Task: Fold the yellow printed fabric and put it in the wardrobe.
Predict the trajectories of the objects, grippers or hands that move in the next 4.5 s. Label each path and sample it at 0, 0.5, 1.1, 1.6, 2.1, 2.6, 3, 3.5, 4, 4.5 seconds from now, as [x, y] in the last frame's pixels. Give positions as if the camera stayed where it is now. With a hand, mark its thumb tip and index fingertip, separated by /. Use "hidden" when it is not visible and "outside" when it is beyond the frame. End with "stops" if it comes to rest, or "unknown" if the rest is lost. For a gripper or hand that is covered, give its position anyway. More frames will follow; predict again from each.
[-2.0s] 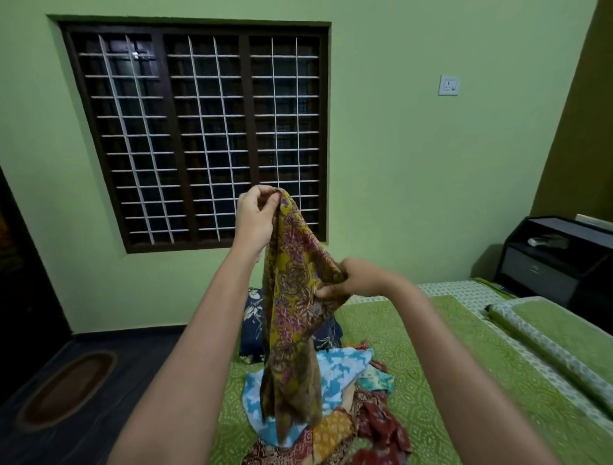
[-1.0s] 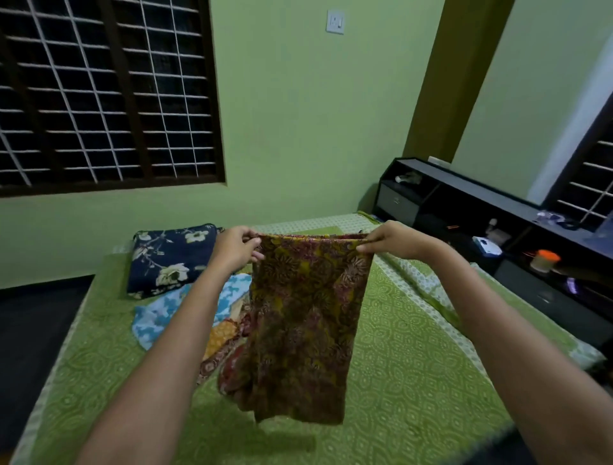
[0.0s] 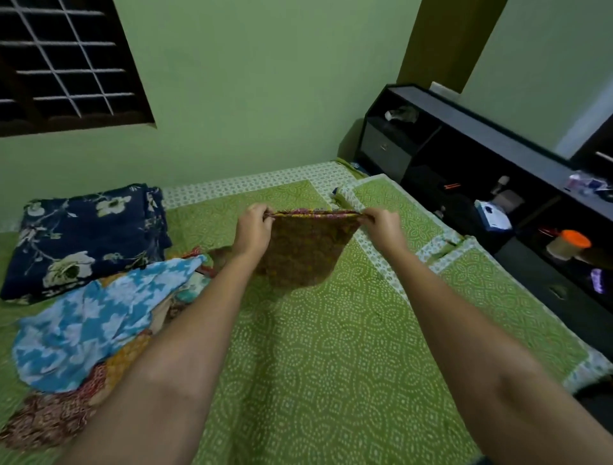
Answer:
yellow floral printed fabric: [305, 247] [303, 317] [303, 352] [308, 392] [308, 395] [308, 395] [308, 395] [307, 396] [304, 389] [301, 389]
left hand: [268, 220]/[269, 216] [276, 394]/[281, 388] [279, 457]/[283, 451] [313, 396]/[314, 380] [311, 351]/[308, 335] [314, 375]/[307, 357] [275, 409]/[256, 405] [267, 327]/[275, 335] [198, 360]/[197, 365] [204, 399]/[216, 374]
right hand: [364, 219]/[361, 225] [343, 384]/[338, 382] outside/[344, 460] [324, 395]/[320, 381] [317, 351]/[317, 334] [320, 380]/[327, 363] [322, 420]/[325, 414] [312, 409]/[324, 400] [299, 407]/[314, 393] [228, 407]/[228, 391]

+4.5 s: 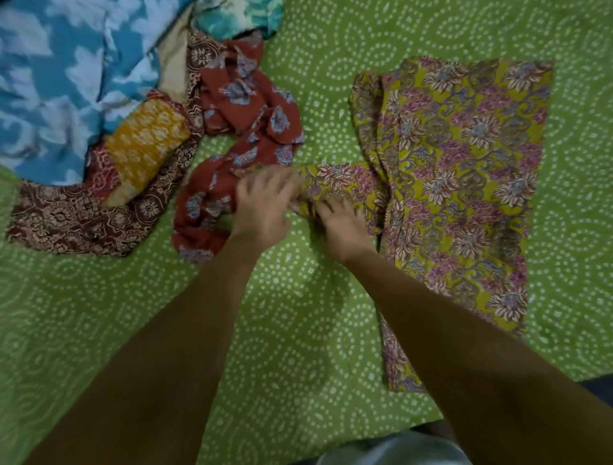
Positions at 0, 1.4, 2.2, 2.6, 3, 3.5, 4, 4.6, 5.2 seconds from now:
yellow floral printed fabric: [450, 216] [456, 216] [457, 191] [461, 195] [453, 218] [450, 221] [452, 222] [482, 218] [447, 225]
left hand: [282, 215]/[298, 179] [369, 95]/[358, 103] [323, 137]/[319, 100] [291, 143]/[288, 131] [267, 194]/[263, 175] [259, 204]/[261, 187] [259, 211]/[221, 211] [413, 217]/[404, 201] [437, 239]/[410, 200]
right hand: [322, 229]/[318, 206] [394, 190]/[394, 177] [339, 116]/[338, 115] [358, 111]/[358, 106] [324, 231]/[328, 192] [349, 222]/[338, 195] [358, 238]/[363, 226] [473, 176]/[421, 185] [501, 239]/[512, 230]

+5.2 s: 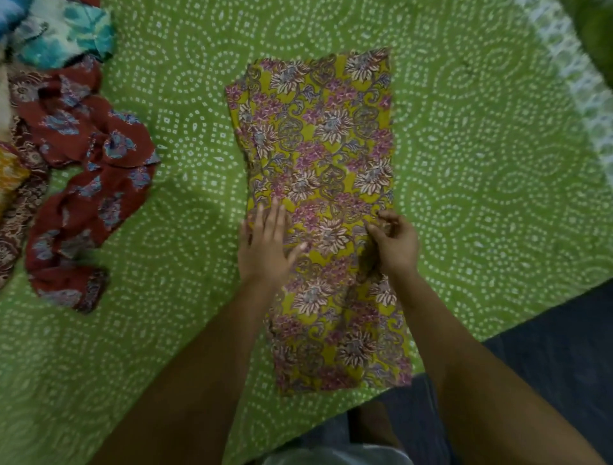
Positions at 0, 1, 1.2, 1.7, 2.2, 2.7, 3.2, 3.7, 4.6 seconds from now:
yellow floral printed fabric: [326, 221] [323, 218] [322, 218] [319, 166] [319, 216] [320, 215] [320, 193] [317, 200] [315, 194]
left hand: [304, 238]/[277, 203] [268, 336]/[303, 313] [281, 310]/[305, 295] [290, 230]/[284, 235] [283, 247]/[273, 254] [250, 250]/[288, 232] [279, 216]/[282, 208] [275, 216]/[274, 217] [303, 175]/[275, 149]
right hand: [367, 227]/[377, 217] [417, 307]/[374, 295] [396, 307]/[364, 295] [374, 229]/[378, 251] [366, 239]/[375, 245] [397, 271]/[368, 230] [362, 213]/[350, 205] [373, 201]/[378, 205] [329, 177]/[347, 145]

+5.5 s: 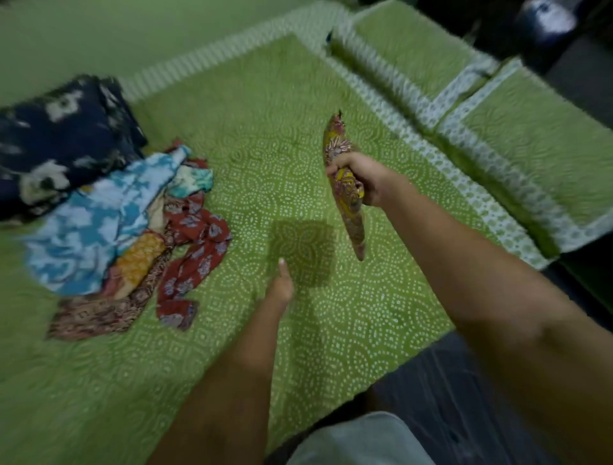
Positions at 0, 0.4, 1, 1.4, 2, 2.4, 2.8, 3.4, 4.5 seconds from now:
yellow floral printed fabric: [345, 184] outside outside outside hidden hidden hidden hidden hidden
left hand: [282, 256]/[288, 281] [421, 67]/[491, 96] outside outside unknown
right hand: [327, 176]/[337, 176] outside outside unknown

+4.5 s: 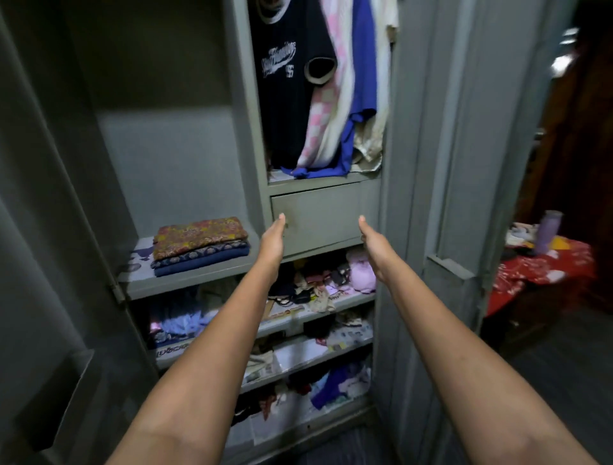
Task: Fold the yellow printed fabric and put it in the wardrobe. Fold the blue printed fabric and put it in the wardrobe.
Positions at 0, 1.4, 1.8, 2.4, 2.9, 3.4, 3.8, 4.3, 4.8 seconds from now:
left hand: [288, 215]/[287, 221] outside outside outside unknown
right hand: [361, 218]/[361, 229] outside outside outside unknown

